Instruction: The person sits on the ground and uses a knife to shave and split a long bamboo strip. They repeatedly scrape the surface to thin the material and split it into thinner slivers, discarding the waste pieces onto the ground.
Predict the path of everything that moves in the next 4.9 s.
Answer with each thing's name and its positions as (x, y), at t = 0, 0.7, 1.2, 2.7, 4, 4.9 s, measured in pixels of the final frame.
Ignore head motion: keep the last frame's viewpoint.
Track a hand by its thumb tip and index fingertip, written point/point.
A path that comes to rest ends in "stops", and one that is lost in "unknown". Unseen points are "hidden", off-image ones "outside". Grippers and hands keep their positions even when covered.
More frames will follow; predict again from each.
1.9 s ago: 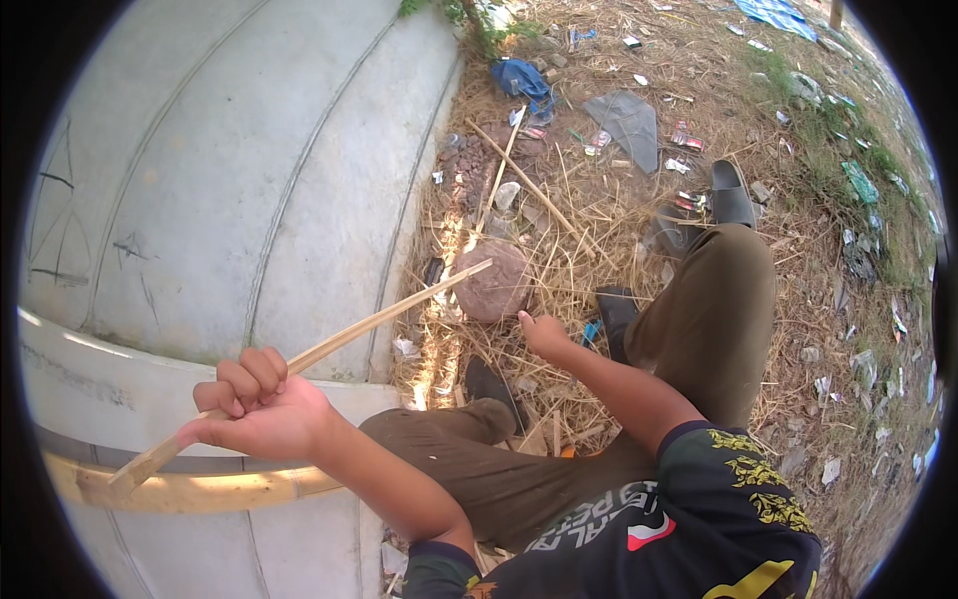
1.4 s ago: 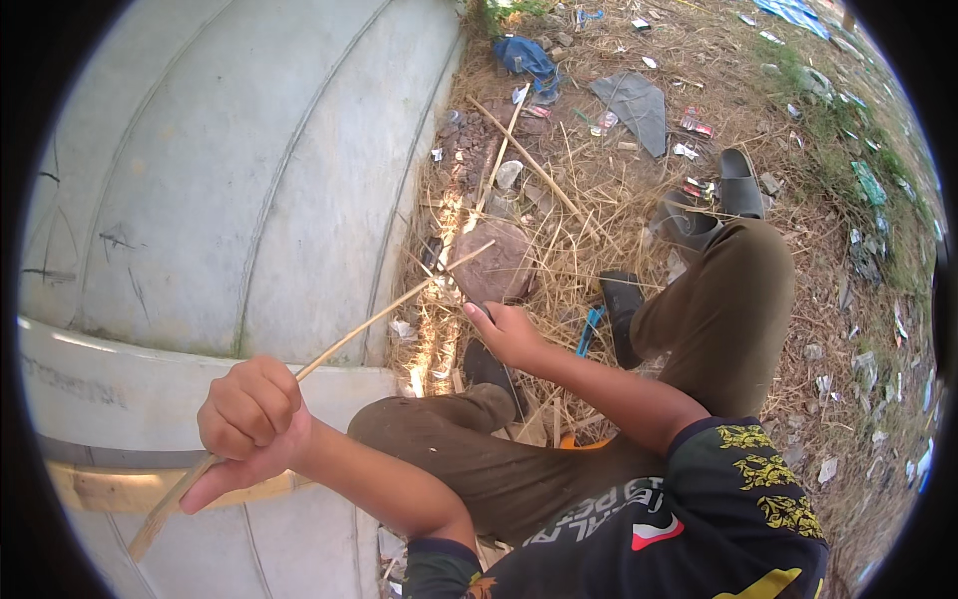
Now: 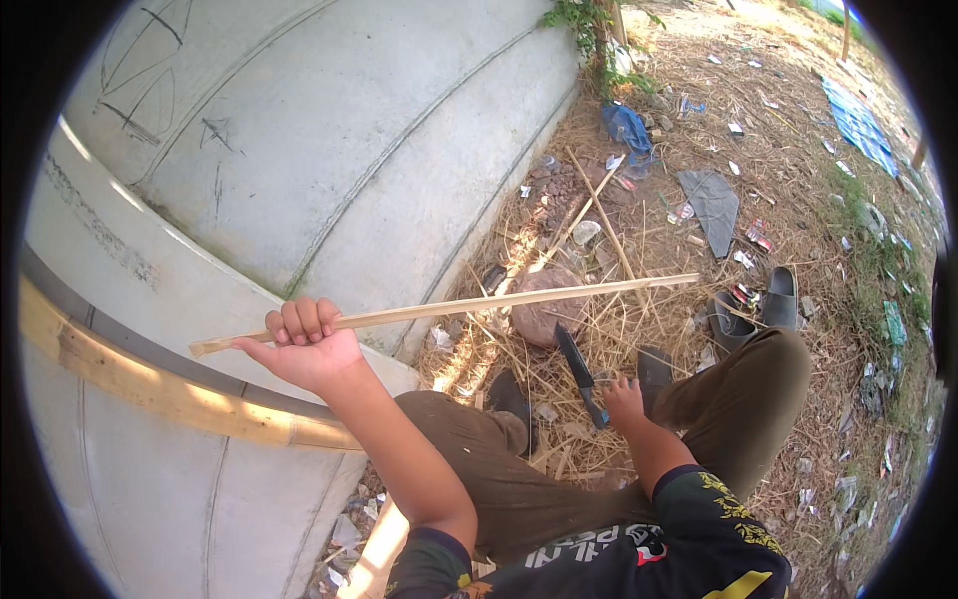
long bamboo strip: (442, 308) (493, 258) (579, 223) (573, 265) (589, 348) (537, 262)
blue utility knife: hidden hidden (624, 293) (609, 276) (664, 210) (559, 316)
left hand: (237, 339)/(285, 342) (310, 350)/(333, 330) (382, 340)/(406, 307) (605, 346)/(592, 350) (528, 536)/(508, 542) (544, 379)/(565, 415)
right hand: (615, 407)/(607, 393) (615, 369)/(606, 354) (612, 227)/(596, 241) (614, 280)/(623, 283) (677, 225)/(676, 226) (568, 306)/(575, 305)

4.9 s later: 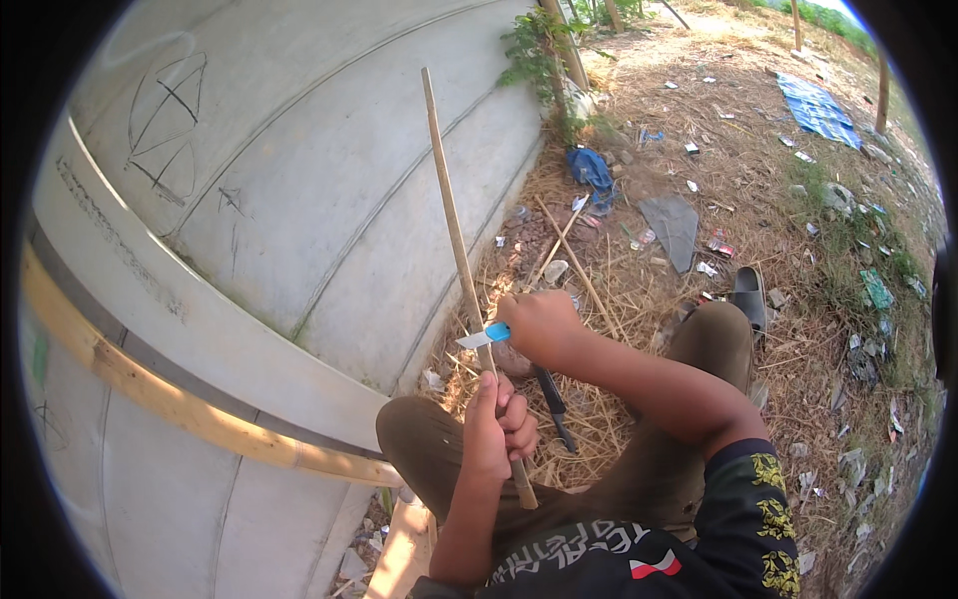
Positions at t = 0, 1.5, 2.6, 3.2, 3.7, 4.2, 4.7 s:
long bamboo strip: (467, 285) (525, 338) (576, 356) (534, 298) (536, 321) (571, 321) (557, 309)
blue utility knife: (501, 331) (647, 224) (699, 240) (573, 313) (571, 273) (624, 198) (613, 217)
left hand: (483, 373)/(504, 403) (482, 514)/(477, 545) (537, 482)/(553, 490) (562, 363)/(553, 369) (567, 389)/(548, 391) (565, 435)/(547, 437) (539, 383)/(539, 414)
right hand: (510, 323)/(515, 321) (629, 236)/(649, 251) (689, 238)/(697, 245) (574, 319)/(581, 317) (579, 276)/(583, 279) (635, 201)/(634, 203) (622, 221)/(622, 222)

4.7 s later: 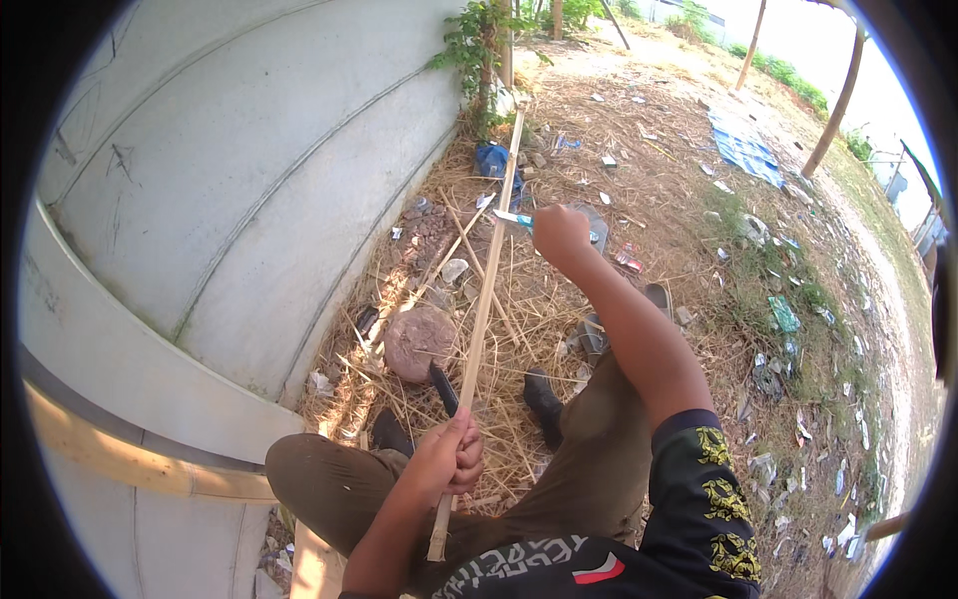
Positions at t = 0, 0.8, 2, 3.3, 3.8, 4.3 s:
long bamboo strip: (481, 326) (441, 336) (434, 368) (434, 368) (408, 368) (412, 358)
blue utility knife: (536, 225) (474, 261) (485, 258) (508, 255) (479, 283) (500, 257)
left hand: (460, 408)/(463, 443) (442, 399)/(449, 432) (429, 534)/(433, 561) (422, 530)/(417, 535) (411, 516)/(412, 521) (411, 514)/(421, 519)
right hand: (546, 230)/(545, 231) (483, 261)/(483, 262) (485, 262)/(487, 264) (496, 256)/(496, 257) (466, 281)/(469, 281) (486, 262)/(484, 261)

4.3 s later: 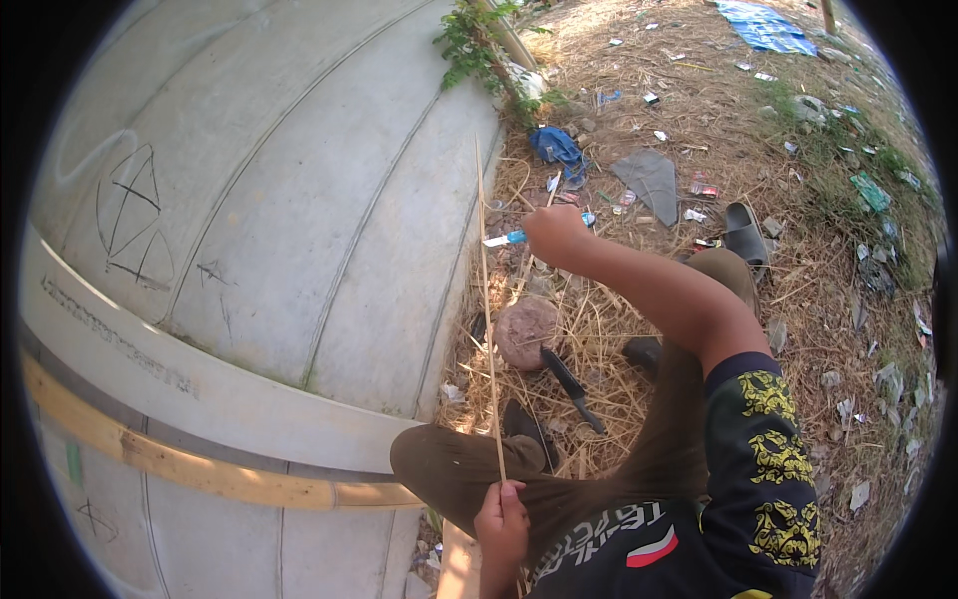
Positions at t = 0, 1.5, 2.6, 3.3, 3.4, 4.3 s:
long bamboo strip: (491, 344) (487, 370) (453, 370) (325, 328) (323, 334) (335, 357)
large black knife: (570, 386) (570, 386) (559, 355) (515, 299) (506, 307) (493, 273)
blue utility knife: (527, 234) (573, 333) (614, 392) stops
left hand: (508, 484)/(523, 489) (482, 434)/(487, 450) (411, 432)/(444, 405) (329, 321)/(357, 319) (324, 329)/(354, 320) (293, 377)/(340, 356)
right hand: (542, 241)/(542, 240) (591, 342)/(594, 340) (578, 375)/(587, 384) (531, 338)/(540, 341) (526, 345)/(538, 347) (521, 319)/(528, 323)

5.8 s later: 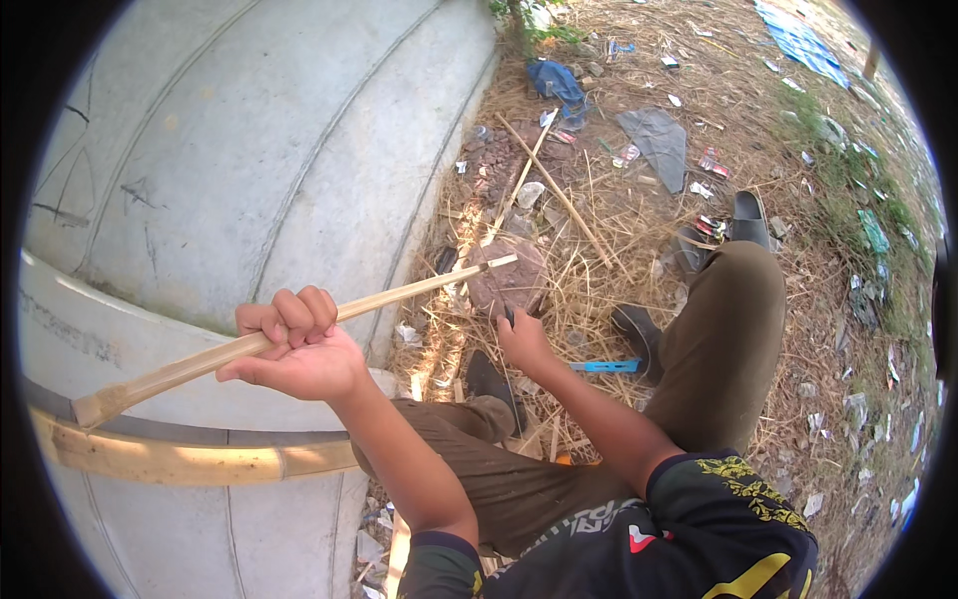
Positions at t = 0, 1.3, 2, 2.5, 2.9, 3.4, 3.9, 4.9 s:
long bamboo strip: (307, 323) (300, 335) (303, 341) (298, 341) (296, 341) (293, 339) (296, 329) (274, 336)
large black knife: (500, 295) (538, 301) (494, 260) (519, 275) (508, 263) (511, 291) (553, 290) (479, 285)
left hand: (211, 378)/(275, 335) (223, 380)/(294, 335) (212, 402)/(283, 354) (217, 398)/(290, 351) (209, 391)/(280, 351) (210, 389)/(282, 349) (206, 374)/(286, 343) (183, 393)/(259, 355)
right hand: (500, 315)/(513, 320) (527, 325)/(539, 325) (503, 304)/(516, 306) (516, 301)/(529, 304) (521, 301)/(531, 303) (515, 317)/(527, 319) (544, 320)/(553, 325) (498, 318)/(507, 319)

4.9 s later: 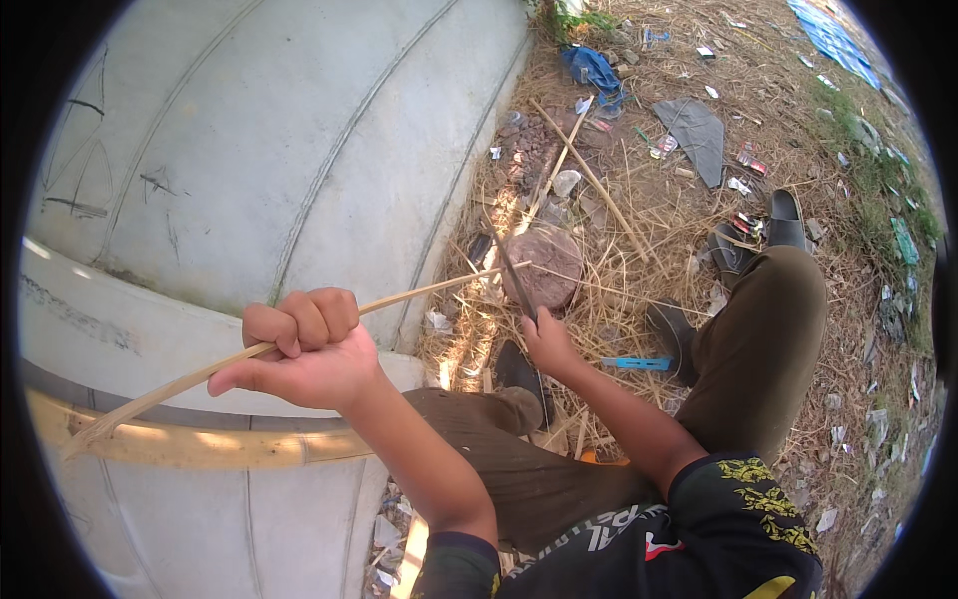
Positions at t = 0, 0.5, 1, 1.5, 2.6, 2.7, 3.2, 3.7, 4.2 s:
long bamboo strip: (299, 331) (288, 339) (278, 321) (276, 255) (388, 167) (375, 150) (300, 197) (309, 219) (308, 222)
large black knife: (513, 276) (509, 272) (559, 286) (585, 187) (597, 104) (559, 208) (595, 147) (490, 117) (492, 149)
left hand: (203, 390)/(283, 350) (205, 391)/(280, 354) (199, 370)/(275, 335) (180, 288)/(255, 266) (276, 56)/(325, 94) (250, 69)/(314, 101) (188, 194)/(257, 197) (187, 213)/(257, 210) (182, 218)/(253, 213)
right hand: (532, 310)/(541, 311) (527, 305)/(538, 310) (561, 312)/(570, 324) (534, 252)/(533, 263) (565, 189)/(558, 204) (530, 272)/(527, 278) (539, 229)/(531, 242) (483, 208)/(491, 236) (506, 214)/(510, 241)

